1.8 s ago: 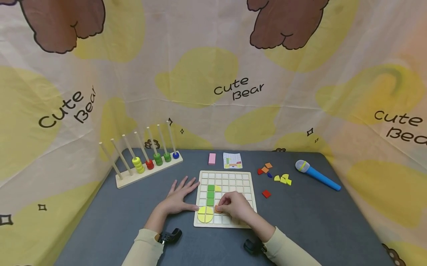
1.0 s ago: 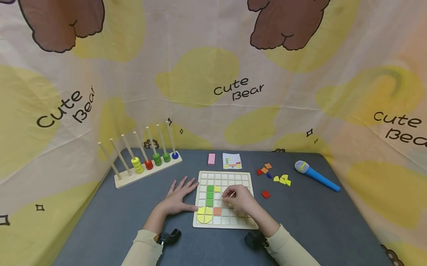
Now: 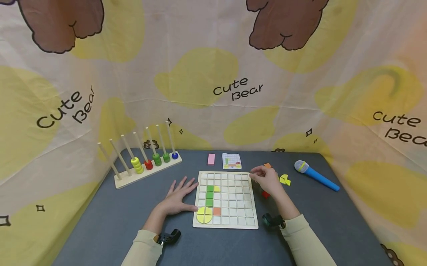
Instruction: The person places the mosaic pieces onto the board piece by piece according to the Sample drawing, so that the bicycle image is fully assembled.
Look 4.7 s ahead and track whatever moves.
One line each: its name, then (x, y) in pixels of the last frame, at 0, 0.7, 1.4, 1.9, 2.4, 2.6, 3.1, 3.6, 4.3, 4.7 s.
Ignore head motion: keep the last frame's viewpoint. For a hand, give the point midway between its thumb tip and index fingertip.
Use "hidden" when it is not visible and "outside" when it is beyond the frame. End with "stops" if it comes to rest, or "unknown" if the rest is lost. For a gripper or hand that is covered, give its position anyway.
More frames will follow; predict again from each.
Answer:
orange square tile: (268, 165) (267, 165) (267, 166) (266, 165) (266, 163) (266, 162) (258, 166) (251, 172) (241, 185) (237, 191)
right hand: (249, 173) (264, 163) (266, 165) (266, 167) (266, 165) (264, 163) (257, 164) (249, 172) (239, 185) (235, 192)

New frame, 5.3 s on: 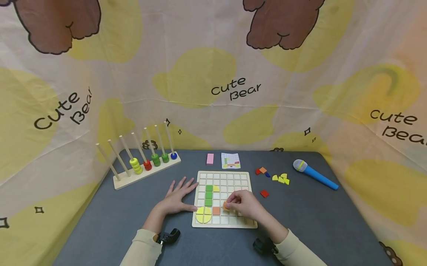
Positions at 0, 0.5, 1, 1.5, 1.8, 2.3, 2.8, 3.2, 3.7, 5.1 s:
orange square tile: (263, 170) (263, 170) (263, 170) (263, 170) (263, 170) (263, 170) (263, 170) (263, 170) (262, 170) (249, 179)
right hand: (224, 207) (221, 210) (221, 211) (226, 202) (235, 187) (250, 169) (259, 165) (260, 169) (260, 171) (247, 178)

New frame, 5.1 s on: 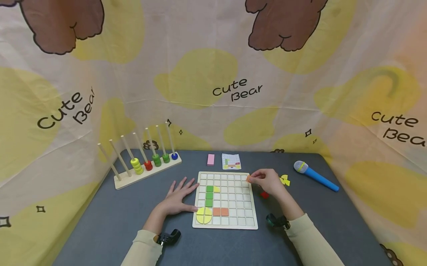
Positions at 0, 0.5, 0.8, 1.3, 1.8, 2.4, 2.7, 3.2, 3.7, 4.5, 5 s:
orange square tile: (250, 180) (240, 192) (237, 199) (232, 209) (232, 211) stops
red quarter-circle tile: (258, 173) (258, 173) (258, 173) (258, 173) (258, 173) (258, 173) (258, 173) (258, 173) (258, 174) (255, 173) (248, 179)
right hand: (247, 179) (238, 192) (234, 199) (230, 209) (230, 211) (240, 188) (245, 178) (251, 171) (255, 171) (253, 172) (248, 178)

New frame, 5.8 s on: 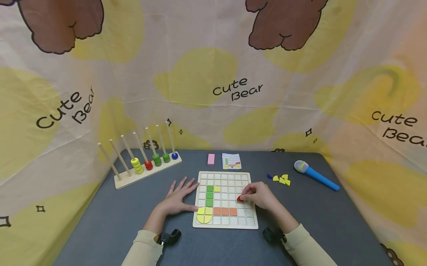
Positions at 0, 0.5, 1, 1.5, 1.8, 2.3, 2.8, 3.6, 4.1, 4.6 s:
red square tile: hidden hidden hidden hidden hidden (265, 193) (265, 194) (249, 197) (248, 202) (247, 204)
right hand: (240, 198) (239, 202) (238, 203) (252, 192) (260, 192) (264, 194) (262, 195) (248, 198) (245, 202) (246, 203)

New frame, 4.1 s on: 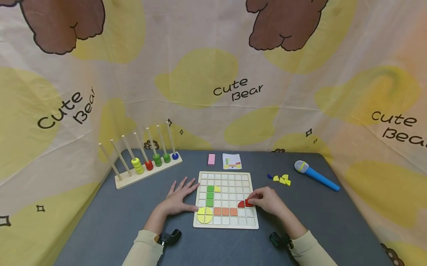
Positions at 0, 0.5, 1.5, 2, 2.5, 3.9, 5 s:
yellow quarter-circle tile: (276, 178) (276, 178) (276, 178) (276, 178) (275, 178) (252, 190) (242, 210)
right hand: (246, 202) (246, 203) (269, 177) (272, 178) (273, 180) (250, 191) (240, 211)

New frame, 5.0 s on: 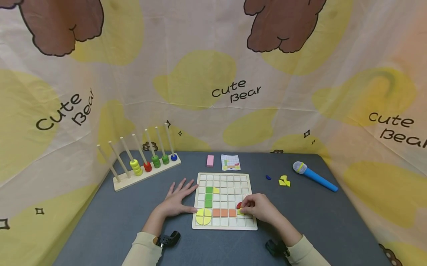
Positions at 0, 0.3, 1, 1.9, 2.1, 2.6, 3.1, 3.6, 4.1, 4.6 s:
yellow quarter-circle tile: (282, 183) (282, 183) (282, 183) hidden hidden (282, 180) (277, 180) (268, 182) (259, 187) (253, 196)
right hand: (239, 212) (238, 214) (247, 197) (271, 179) (274, 181) (280, 184) (276, 183) (266, 184) (257, 189) (252, 199)

